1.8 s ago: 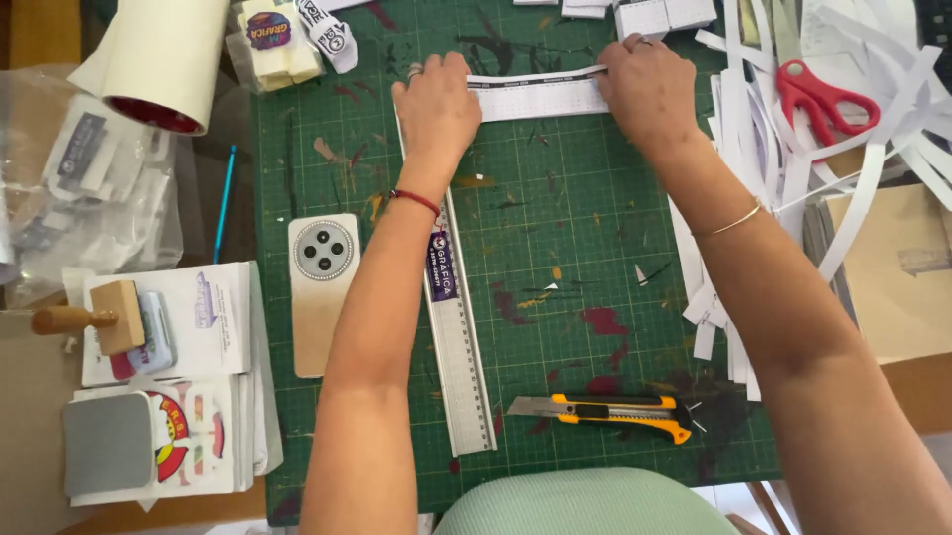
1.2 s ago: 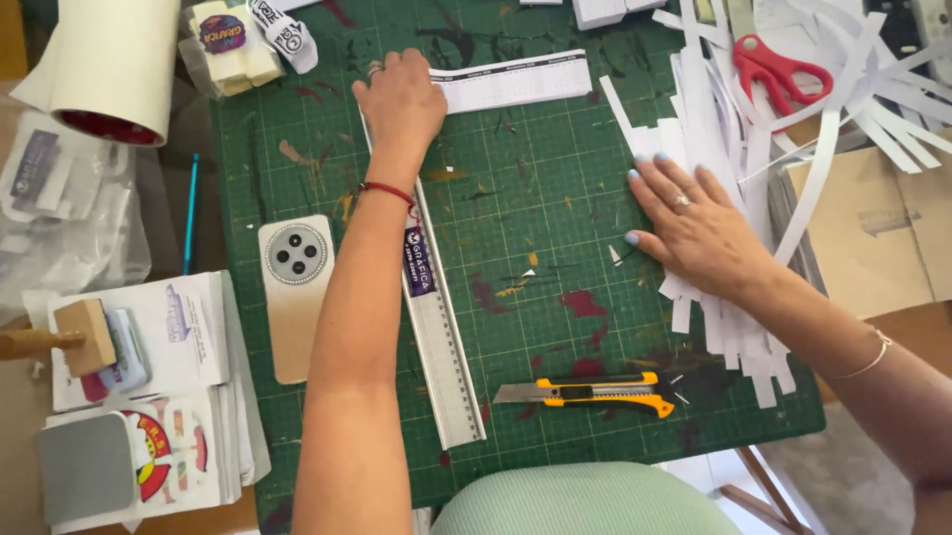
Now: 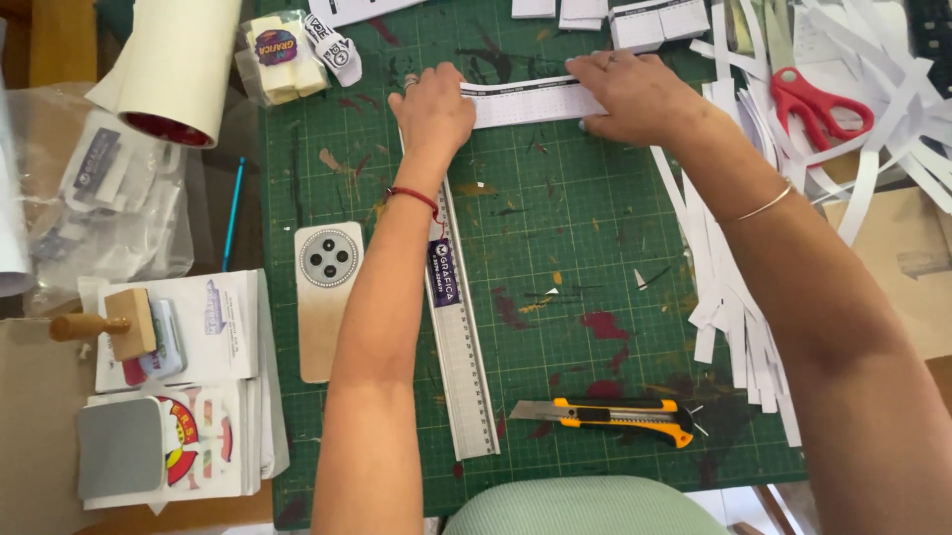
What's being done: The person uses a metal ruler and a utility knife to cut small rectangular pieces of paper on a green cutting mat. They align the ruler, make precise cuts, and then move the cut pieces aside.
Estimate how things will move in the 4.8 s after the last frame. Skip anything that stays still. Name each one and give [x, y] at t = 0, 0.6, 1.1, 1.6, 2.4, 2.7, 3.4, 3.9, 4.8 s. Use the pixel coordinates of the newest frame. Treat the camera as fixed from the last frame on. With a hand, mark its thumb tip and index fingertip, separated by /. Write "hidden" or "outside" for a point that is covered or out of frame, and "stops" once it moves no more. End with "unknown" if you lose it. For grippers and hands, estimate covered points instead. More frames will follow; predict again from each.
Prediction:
stack of printed calendar strips: [528, 103] [470, 68] [470, 82] stops
left hand: [451, 100]/[458, 89] [400, 54]/[406, 43] [398, 80]/[389, 66] [479, 88]/[503, 59] [510, 95]/[504, 71] [513, 93]/[502, 73] [481, 81]/[490, 23] [520, 87]/[506, 67] [510, 88]/[502, 48]
right hand: [587, 122]/[569, 63] [547, 93]/[535, 48] [539, 93]/[525, 45] [583, 54]/[539, 15] [720, 375]/[687, 401] [595, 84]/[570, 80] [581, 91]/[560, 43] [570, 104]/[545, 49] [565, 108]/[546, 47]

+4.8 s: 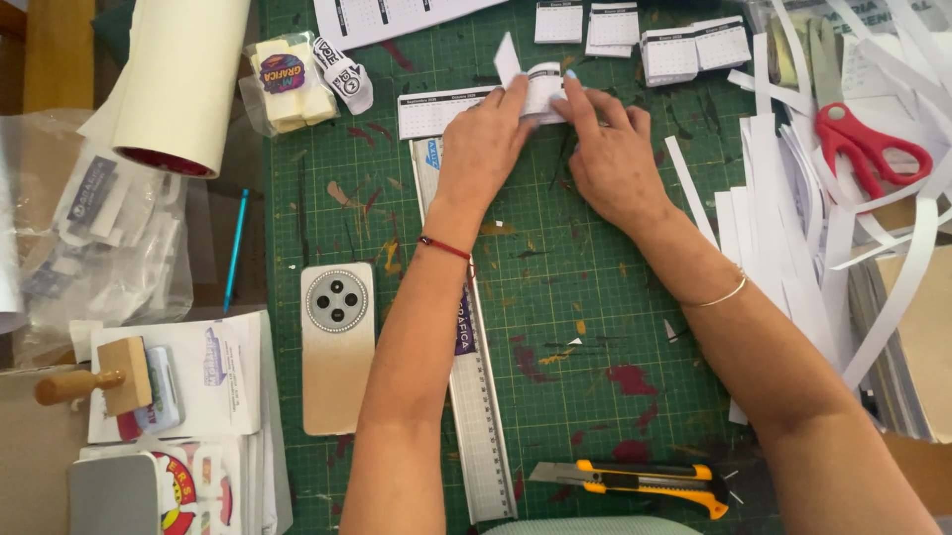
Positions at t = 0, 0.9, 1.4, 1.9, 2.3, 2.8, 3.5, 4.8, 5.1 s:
stack of printed calendar strips: [485, 110] [489, 109] [489, 112] [467, 119] [498, 185] stops
thin bunch of printed calendar strips: hidden hidden hidden [512, 103] [542, 118] [585, 309] [592, 333] [599, 269] [600, 275]
left hand: [529, 120]/[522, 79] [489, 115]/[512, 44] [506, 106]/[495, 41] [529, 119]/[494, 42] [544, 127]/[570, 79] [617, 325]/[631, 312] [631, 340]/[640, 335] [596, 267]/[598, 259] [587, 265]/[597, 260]
right hand: [588, 144]/[571, 82] [593, 134]/[580, 79] [591, 135]/[578, 85] [558, 89]/[556, 101] [631, 113]/[628, 123] [683, 275]/[678, 266] [706, 310]/[697, 278] [677, 286]/[679, 257] [692, 279]/[680, 251]

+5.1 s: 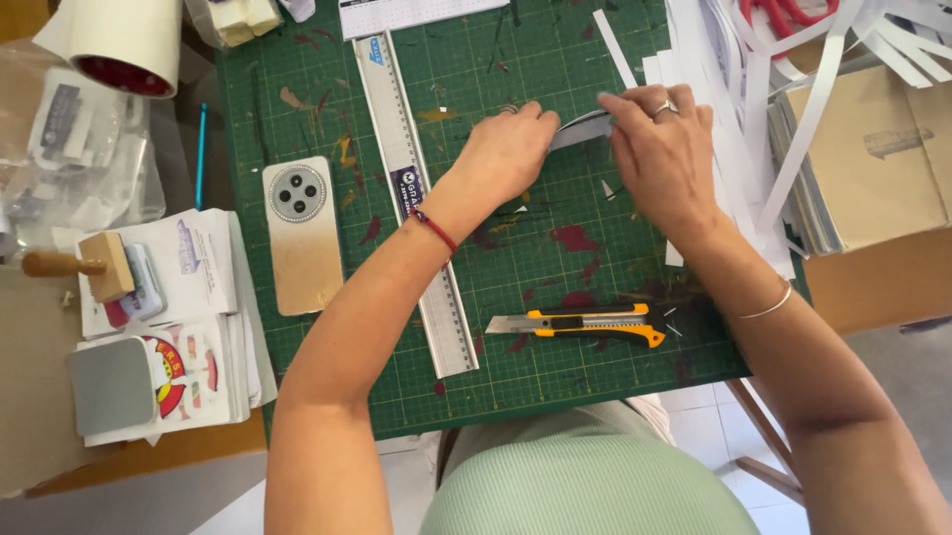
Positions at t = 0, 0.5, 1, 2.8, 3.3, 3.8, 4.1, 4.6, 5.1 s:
thin bunch of printed calendar strips: [541, 144] [570, 150] [543, 187] hidden hidden [720, 103] [599, 190] [509, 195] [500, 196]
metal ruler with purple sticker: [412, 201] [413, 204] [408, 193] [360, 227] stops
pile of white paper offcuts: [721, 149] [721, 149] [721, 149] [710, 200] [715, 193] [715, 194] [697, 184] stops
narrow white paper strip: hidden hidden [424, 209] [424, 209] [528, 188] hidden hidden hidden hidden
left hand: [532, 141]/[541, 137] [473, 140]/[432, 130] [423, 181]/[363, 128] [659, 147]/[628, 81] [557, 234]/[519, 156] [687, 210]/[638, 126] [466, 240]/[430, 184] [413, 290]/[349, 246] [405, 309]/[346, 274]
right hand: [621, 127]/[606, 99] [668, 137]/[662, 140] [631, 156]/[627, 166] unknown

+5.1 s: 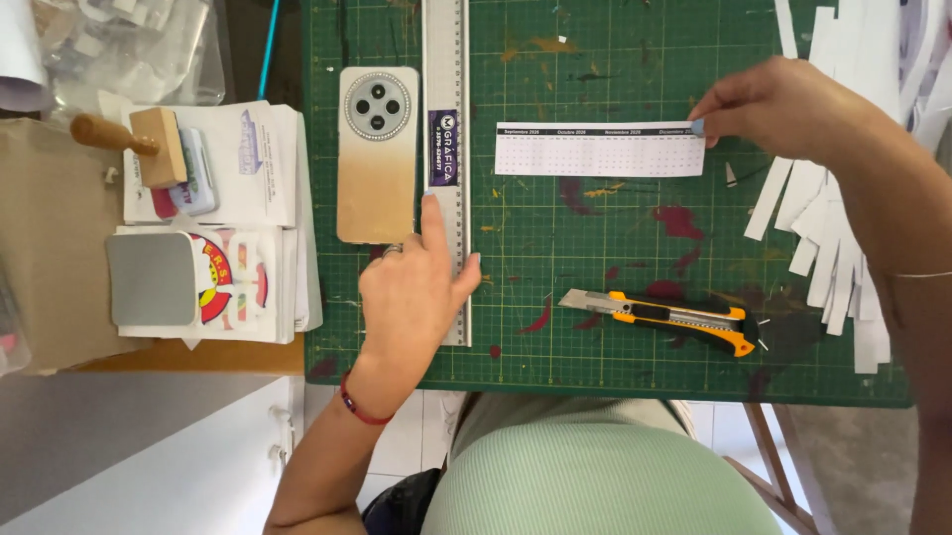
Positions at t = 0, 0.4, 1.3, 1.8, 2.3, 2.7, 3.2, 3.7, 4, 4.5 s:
thin bunch of printed calendar strips: [599, 149] [558, 163] [527, 188] [527, 196] [527, 195] [523, 209] [524, 218] stops
metal ruler with purple sticker: [445, 153] [503, 141] [548, 141] [566, 136] [559, 138] [548, 164] [540, 186] stops
yellow and black utility knife: [665, 318] [665, 318] [665, 318] [736, 326] [733, 313] stops
left hand: [476, 254]/[424, 202] [536, 242]/[488, 209] [607, 265]/[564, 203] [694, 304]/[724, 291] [607, 342]/[619, 273] [605, 370]/[602, 296] [595, 383]/[575, 300] [581, 385]/[576, 301] stops
right hand: [707, 128]/[697, 134] [659, 130]/[654, 146] [626, 151]/[620, 165] [623, 156]/[620, 168] [622, 156]/[615, 166] [618, 171]/[613, 184] [618, 187]/[614, 192] [617, 182]/[611, 186] stops

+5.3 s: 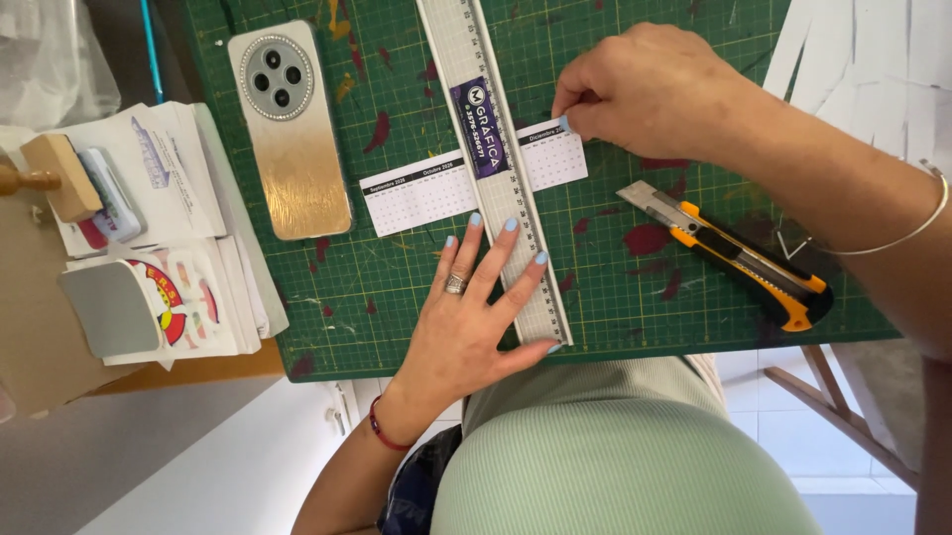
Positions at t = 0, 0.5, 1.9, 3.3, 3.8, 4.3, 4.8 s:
left hand: [559, 343]/[543, 267] [552, 338]/[543, 264] [555, 340]/[536, 261] [532, 291]/[496, 221] [519, 261]/[476, 187] [520, 248]/[486, 176] [521, 226]/[503, 152]

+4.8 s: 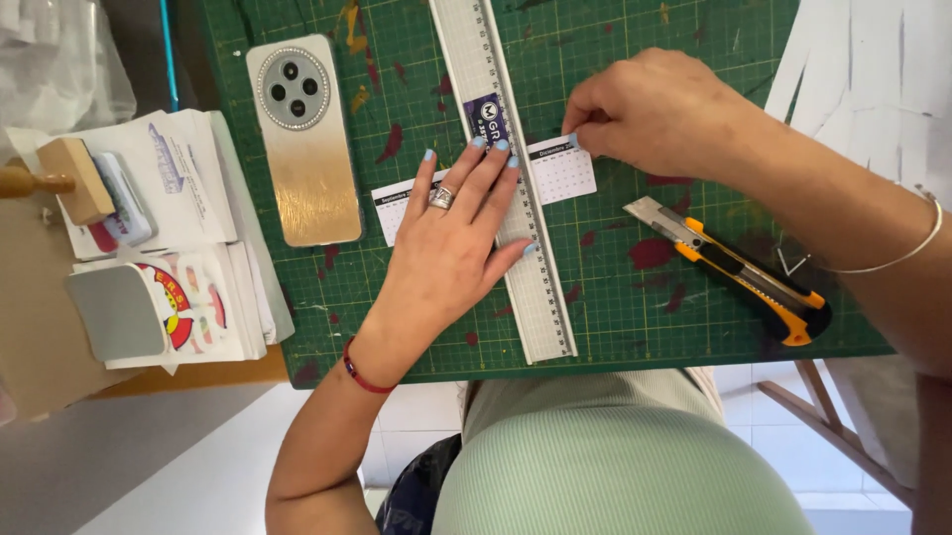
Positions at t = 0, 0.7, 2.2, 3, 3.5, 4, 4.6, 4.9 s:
yellow and black utility knife: [733, 269] [719, 256] [585, 212] [552, 216] [551, 234] [561, 253] [573, 284] [575, 286]
right hand: [582, 130]/[578, 136] [726, 284]/[735, 227] [605, 237]/[596, 158] [577, 241]/[559, 172] [581, 259]/[557, 191] [589, 287]/[566, 216] [597, 313]/[576, 245] [603, 314]/[581, 250]

